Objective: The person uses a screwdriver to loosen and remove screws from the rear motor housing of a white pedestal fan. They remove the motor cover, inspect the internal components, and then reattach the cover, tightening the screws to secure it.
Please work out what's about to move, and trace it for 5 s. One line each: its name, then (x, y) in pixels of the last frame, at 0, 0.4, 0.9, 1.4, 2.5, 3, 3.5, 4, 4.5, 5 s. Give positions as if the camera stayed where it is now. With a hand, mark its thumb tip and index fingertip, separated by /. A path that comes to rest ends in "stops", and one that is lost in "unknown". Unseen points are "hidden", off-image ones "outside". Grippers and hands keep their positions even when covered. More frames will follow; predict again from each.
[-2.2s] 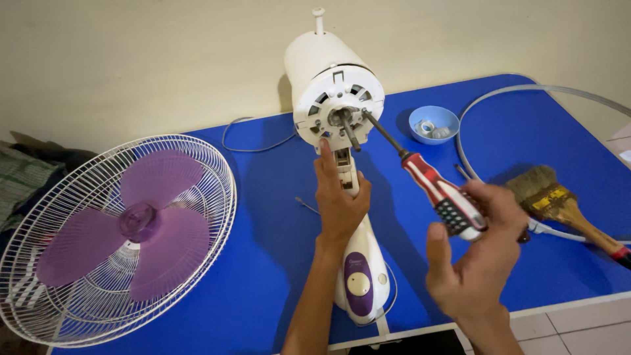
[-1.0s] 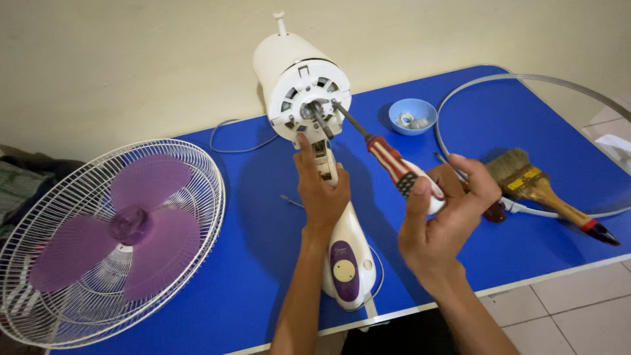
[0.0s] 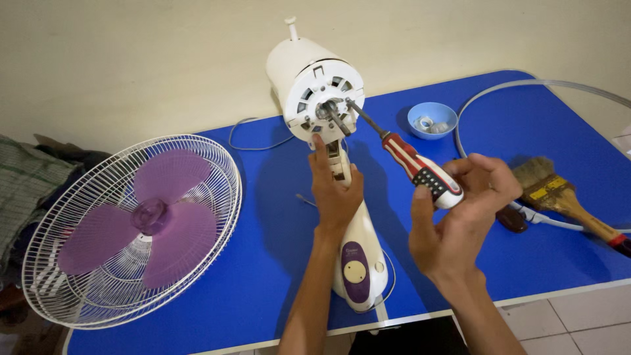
flag-pattern screwdriver: (406, 158) (412, 156) (418, 151) (416, 155) (420, 151) (427, 166) (398, 154) (393, 111) (384, 115) (370, 128)
white fan body with motor: (337, 163) (338, 163) (338, 164) (338, 164) (340, 165) (343, 167) (324, 156) (317, 145) (313, 142) (314, 138)
round white vented motor cover: (324, 102) (325, 102) (329, 102) (329, 104) (330, 104) (338, 107) (315, 97) (307, 84) (301, 81) (304, 79)
left hand: (353, 167)/(313, 134) (353, 168)/(313, 134) (354, 168)/(316, 134) (354, 170)/(316, 135) (355, 170)/(319, 135) (359, 173)/(324, 138) (340, 161)/(299, 125) (332, 147)/(292, 114) (326, 142)/(287, 107) (328, 142)/(290, 108)
right hand: (426, 178)/(477, 160) (435, 174)/(479, 154) (446, 169)/(494, 149) (438, 173)/(485, 158) (442, 174)/(496, 145) (461, 181)/(501, 164) (412, 181)/(445, 154) (403, 115)/(437, 95) (397, 121)/(415, 103) (370, 156)/(398, 120)

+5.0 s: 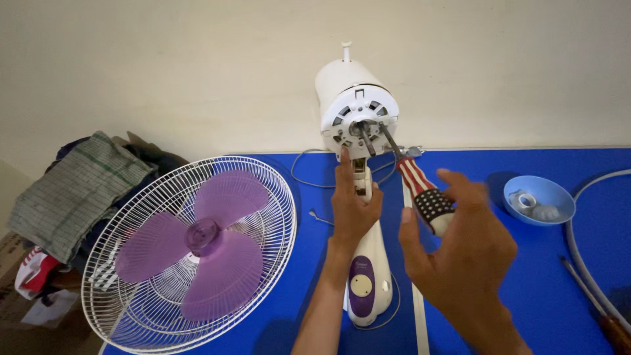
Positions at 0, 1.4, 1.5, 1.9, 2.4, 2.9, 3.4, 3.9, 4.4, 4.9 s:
flag-pattern screwdriver: (414, 179) (426, 173) (425, 174) (439, 163) (432, 175) (435, 169) (438, 164) (437, 161) stops
right hand: (411, 207)/(445, 176) (442, 196)/(479, 178) (446, 194)/(478, 179) (479, 175)/(523, 157) (463, 184)/(507, 169) (472, 186)/(522, 169) (471, 187)/(506, 169) (473, 176)/(515, 157) (472, 175)/(502, 160) (472, 173)/(513, 149)

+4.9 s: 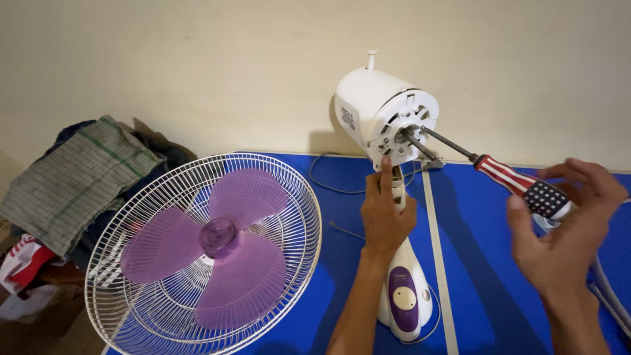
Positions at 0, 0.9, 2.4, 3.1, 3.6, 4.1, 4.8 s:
flag-pattern screwdriver: (501, 175) (496, 178) (443, 214) (476, 188) stops
white fan body with motor: (397, 189) (399, 191) (381, 190) (387, 186) stops
round white vented motor cover: (403, 129) (405, 130) (389, 140) (395, 147) (399, 144) stops
left hand: (407, 196)/(383, 155) (406, 198)/(386, 159) (393, 185)/(387, 170) (399, 190)/(391, 171) (399, 171)/(348, 130) (429, 165)/(356, 130) (424, 167)/(357, 127)
right hand: (524, 189)/(574, 167) (520, 184)/(518, 179) (431, 225)/(444, 211) (436, 128)/(402, 123) (432, 127)/(405, 118) (432, 127)/(405, 118) (437, 126)/(409, 117)

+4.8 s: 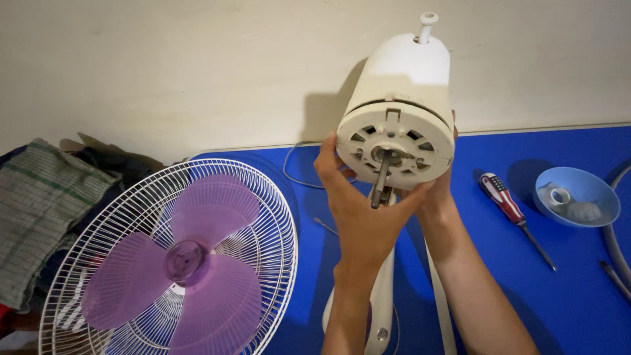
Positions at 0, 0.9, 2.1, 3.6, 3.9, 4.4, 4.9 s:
left hand: (430, 181)/(330, 131) (412, 185)/(323, 129) (443, 180)/(326, 134) (419, 174)/(328, 140) (440, 183)/(334, 142) (408, 173)/(335, 127) (413, 169)/(334, 132)
right hand: (446, 109)/(407, 98) (449, 117)/(409, 105) (448, 118)/(409, 105) (444, 122)/(406, 109) (442, 124)/(405, 110) (441, 126)/(403, 112) (434, 121)/(396, 109)

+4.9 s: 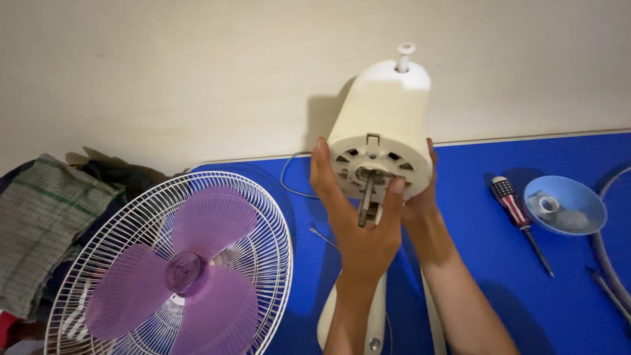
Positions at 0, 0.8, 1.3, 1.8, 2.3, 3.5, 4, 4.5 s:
flag-pattern screwdriver: (521, 221) (521, 221) (521, 221) (521, 221) (522, 197) (547, 244) (504, 307) (479, 289)
white fan body with motor: (372, 209) (391, 237) (387, 246) (373, 222) (374, 231) (382, 224) stops
round white vented motor cover: (378, 166) (387, 167) (381, 174) (374, 162) (369, 162) (379, 156) (376, 151) (379, 156)
left hand: (398, 181)/(319, 147) (412, 188)/(326, 148) (414, 198)/(320, 154) (390, 218)/(386, 197) (389, 216)/(386, 208) (399, 211)/(393, 205) stops
right hand: (423, 131)/(386, 119) (364, 248)/(376, 193) (349, 259)/(394, 178) (401, 265)/(393, 206) (475, 213)/(510, 182) (576, 272)/(582, 254) (502, 347)/(524, 314) (473, 313)/(496, 282)

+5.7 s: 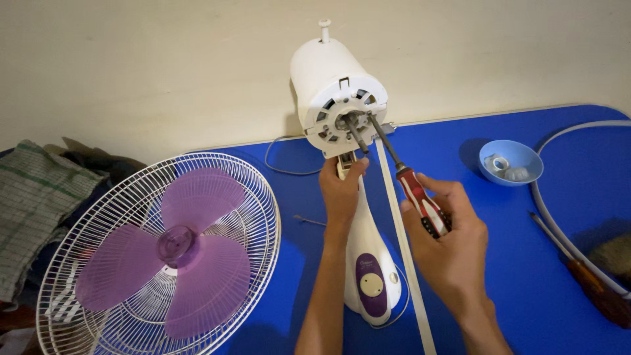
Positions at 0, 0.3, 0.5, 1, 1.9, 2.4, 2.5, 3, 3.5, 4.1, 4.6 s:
flag-pattern screwdriver: (412, 187) (414, 176) (429, 170) (416, 162) (431, 172) (434, 185) (417, 185) (429, 184) (439, 179) (434, 180) (433, 174)
round white vented motor cover: (345, 114) (348, 113) (350, 113) (331, 112) (341, 117) (345, 112) stops
left hand: (363, 160)/(358, 157) (364, 159)/(356, 154) (349, 152)/(356, 154) (333, 145)/(350, 163) (318, 147)/(357, 168) (322, 148)/(357, 161) stops
right hand: (406, 203)/(419, 180) (419, 211)/(435, 171) (430, 196)/(463, 166) (440, 184)/(465, 163) (443, 202)/(471, 181) (426, 207)/(464, 181) (411, 205)/(435, 183) (425, 198)/(471, 175) (437, 185)/(477, 158) (435, 190)/(475, 163) (433, 186)/(460, 162)

